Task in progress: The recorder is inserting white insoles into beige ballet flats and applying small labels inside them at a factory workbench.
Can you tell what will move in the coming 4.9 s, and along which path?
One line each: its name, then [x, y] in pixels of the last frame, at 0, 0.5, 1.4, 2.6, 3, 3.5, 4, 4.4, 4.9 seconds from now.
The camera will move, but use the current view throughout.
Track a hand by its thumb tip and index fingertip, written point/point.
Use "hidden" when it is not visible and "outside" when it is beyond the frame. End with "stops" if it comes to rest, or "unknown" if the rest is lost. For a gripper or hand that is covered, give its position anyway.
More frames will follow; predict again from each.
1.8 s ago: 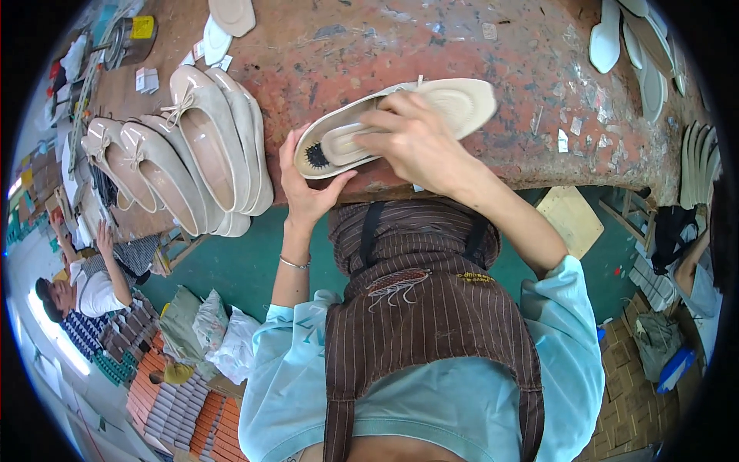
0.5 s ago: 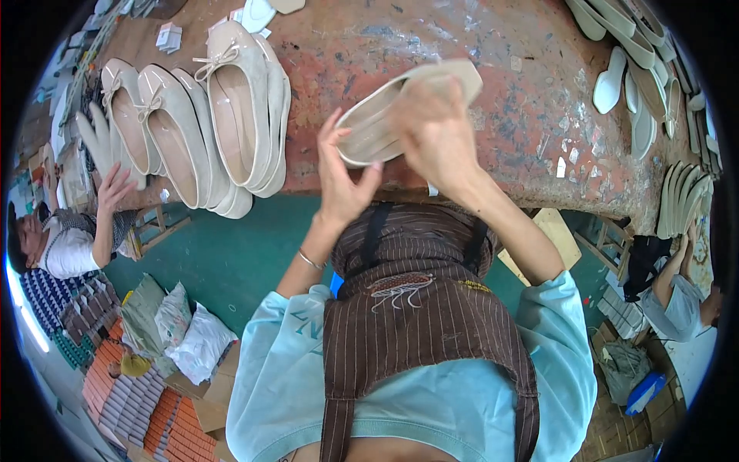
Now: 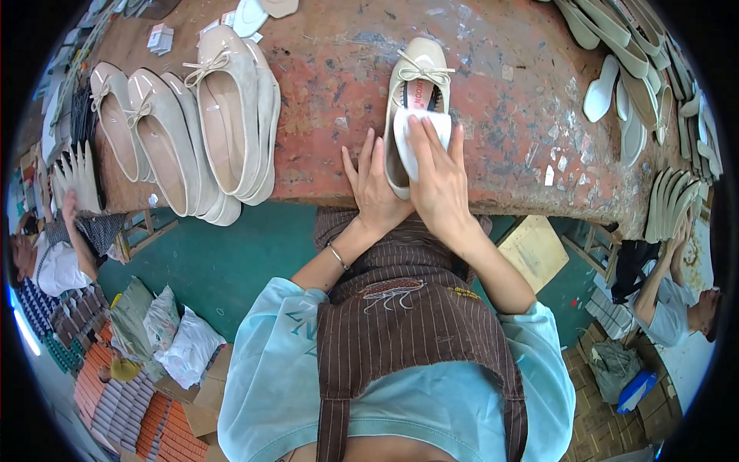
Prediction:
beige ballet flat with bow: [416, 113] [420, 113] [395, 114] [231, 90] stops
beige insole with white underside: [420, 141] [412, 149] [389, 126] [225, 113] stops
beige ballet flat with bow: hidden hidden hidden outside [470, 69] [382, 141] [379, 143] [382, 146] [387, 145]
beige insole with white underside: [600, 88] [600, 88] [600, 88] [544, 174] [565, 165] [416, 145] [392, 145] stops
left hand: [426, 181]/[382, 139] [431, 178]/[384, 132] [400, 176]/[361, 151] outside [425, 134]/[411, 116] [360, 186]/[317, 126] [363, 195]/[296, 127] [337, 163]/[332, 133] [332, 154]/[328, 133]
right hand: [416, 164]/[412, 151] [415, 97]/[423, 63] [432, 128]/[404, 108] [535, 192]/[535, 141] [581, 164]/[552, 149] [380, 175]/[367, 155] [361, 174]/[350, 151] [351, 180]/[325, 154] [378, 176]/[363, 155]

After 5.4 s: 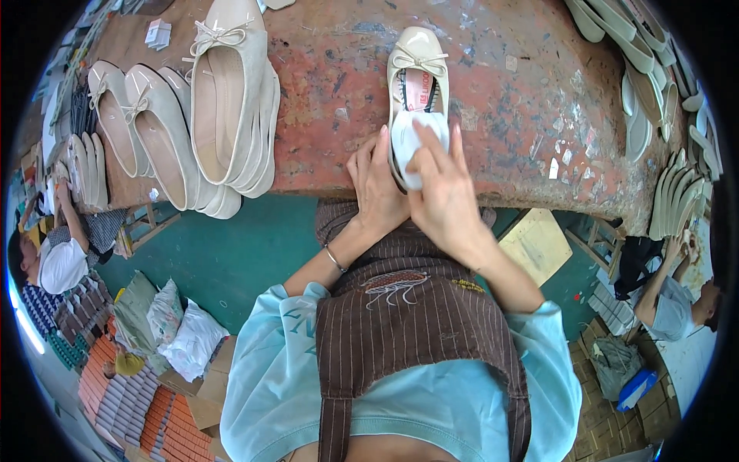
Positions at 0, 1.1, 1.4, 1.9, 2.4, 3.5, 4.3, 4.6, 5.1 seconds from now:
beige ballet flat with bow: [418, 104] [416, 104] [418, 103] [153, 59] [184, 91] stops
beige insole with white underside: [418, 144] [412, 95] [415, 108] [148, 86] [179, 110] stops
beige ballet flat with bow: hidden hidden hidden outside outside outside [373, 116] [368, 122] [371, 123]
beige insole with white underside: hidden hidden hidden [638, 112] [601, 93] [541, 158] [475, 126] [395, 121] [385, 128]
beige insole with white underside: hidden hidden hidden hidden hidden [537, 92] [507, 82] stops
left hand: [426, 179]/[381, 128] [435, 176]/[382, 125] [441, 179]/[382, 123] [207, 124]/[188, 135] [220, 104]/[175, 90] [518, 132]/[510, 100] [331, 162]/[325, 132] [359, 174]/[282, 116] [362, 180]/[280, 119]
right hand: [419, 177]/[416, 158] [402, 136]/[396, 94] [392, 107]/[401, 63] [631, 131]/[645, 128] [585, 131]/[589, 122] [539, 154]/[551, 127] [465, 142]/[452, 112] [376, 148]/[356, 133] [364, 154]/[350, 136]

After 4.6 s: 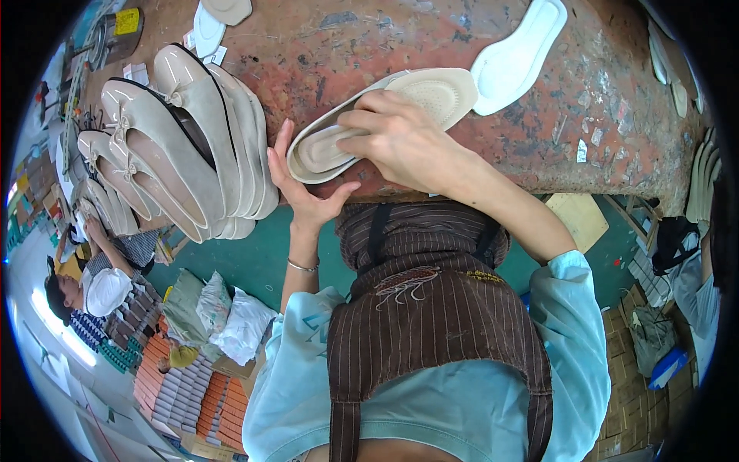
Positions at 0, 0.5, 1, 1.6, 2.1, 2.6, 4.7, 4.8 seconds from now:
beige ballet flat with bow: [360, 127] [358, 129] [365, 132] [384, 109] [397, 99] [393, 102] [275, 80] [275, 80]
beige insole with white underside: [390, 120] [377, 126] [373, 129] [361, 147] [387, 126] [379, 110] [276, 95] [276, 95]
beige insole with white underside: [520, 58] [520, 58] [520, 58] [520, 58] [520, 58] [520, 58] [436, 108] [435, 111]
left hand: [362, 181]/[266, 144] [365, 187]/[265, 146] [319, 153]/[312, 139] [415, 176]/[350, 130] [441, 164]/[362, 128] [439, 164]/[363, 131] [404, 169]/[333, 112] [406, 172]/[331, 112]
right hand: [374, 153]/[348, 142] [364, 158]/[346, 142] [373, 162]/[347, 147] [384, 122]/[357, 106] [388, 94]/[375, 61] [379, 115]/[385, 87] [403, 146]/[387, 138] [404, 141]/[387, 131]

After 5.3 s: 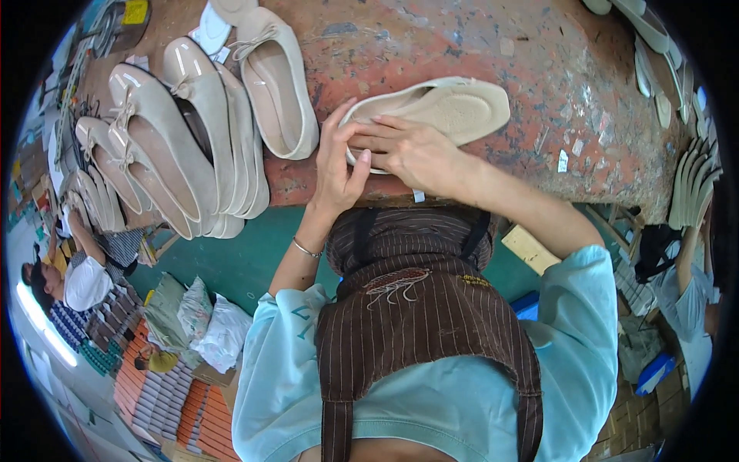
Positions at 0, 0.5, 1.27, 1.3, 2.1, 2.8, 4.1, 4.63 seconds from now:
beige insole with white underside: [427, 121] [441, 116] [439, 103] [436, 114] hidden hidden hidden [262, 90]
beige ballet flat with bow: [413, 122] [454, 111] [449, 106] [450, 107] [425, 96] [273, 76] hidden [262, 73]
stack of beige ballet flats: [693, 187] [693, 187] [693, 187] [693, 187] [693, 187] [693, 187] [240, 36] [61, 290]
left hand: [375, 156]/[364, 121] [442, 181]/[410, 136] [457, 176]/[397, 129] [458, 176]/[399, 129] [440, 168]/[402, 120] [277, 136]/[260, 137] [203, 69]/[246, 20] [74, 283]/[79, 274]
right hand: [386, 169]/[362, 154] [468, 61]/[475, 33] [446, 107]/[449, 67] [448, 108]/[454, 69] [414, 89]/[414, 59] [670, 213]/[696, 229] [686, 196]/[704, 204] unknown

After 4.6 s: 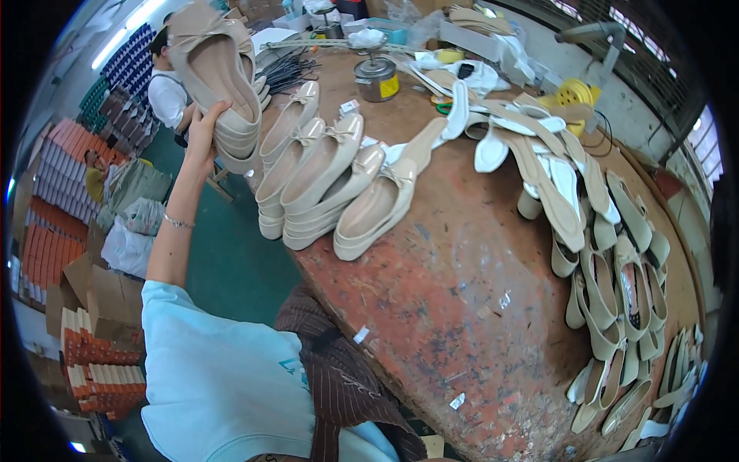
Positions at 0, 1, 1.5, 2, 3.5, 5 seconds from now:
stack of beige ballet flats: [217, 83] [263, 118] stops
stack of beige ballet flats: hidden [394, 158] [237, 59] [273, 99] stops
beige insole with white underside: hidden hidden hidden hidden [531, 230] [518, 302]
left hand: [228, 101]/[221, 101] [344, 211]/[373, 204] [235, 68]/[226, 63] [248, 108]/[236, 100] [435, 248]/[449, 245] [506, 329]/[510, 291]
right hand: [628, 325]/[649, 317] [382, 228]/[403, 210] [391, 266]/[389, 250] [560, 309]/[570, 301] [539, 264]/[548, 252] [480, 424]/[492, 427]

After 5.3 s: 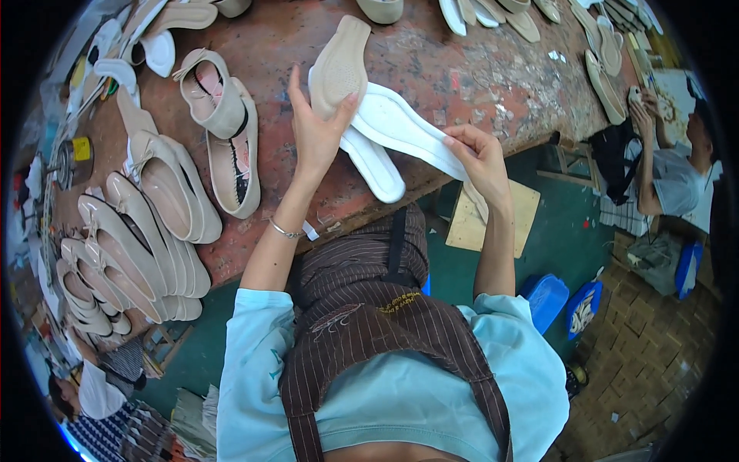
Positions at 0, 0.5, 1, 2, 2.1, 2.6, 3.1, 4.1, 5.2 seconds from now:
beige ballet flat with bow: [210, 92] [210, 92] [205, 95] [294, 199] [292, 200] [298, 198] [302, 197] [315, 155] [331, 133]
beige insole with white underside: [339, 67] [389, 74] [418, 79] stops
white insole: [364, 156] [444, 144] [476, 131] stops
white insole: [406, 129] [471, 83] stops
beige insole with white underside: [476, 199] [475, 198] [513, 212] [321, 187] [316, 189] [314, 193] [316, 191] [320, 171] hidden
left hand: [358, 95]/[310, 68] [421, 129]/[408, 92] [242, 101]/[218, 93] [302, 241]/[243, 227] [302, 240]/[240, 225] [295, 246]/[244, 218] [273, 227]/[259, 215] [356, 207]/[290, 182] [367, 192]/[308, 166]
right hand: [446, 138]/[443, 134] [474, 207]/[488, 190] [522, 199]/[521, 198] [304, 223]/[287, 217] [296, 228]/[280, 221] [294, 231]/[282, 223] [312, 223]/[290, 214] [316, 156]/[302, 129] [332, 123]/[336, 113]

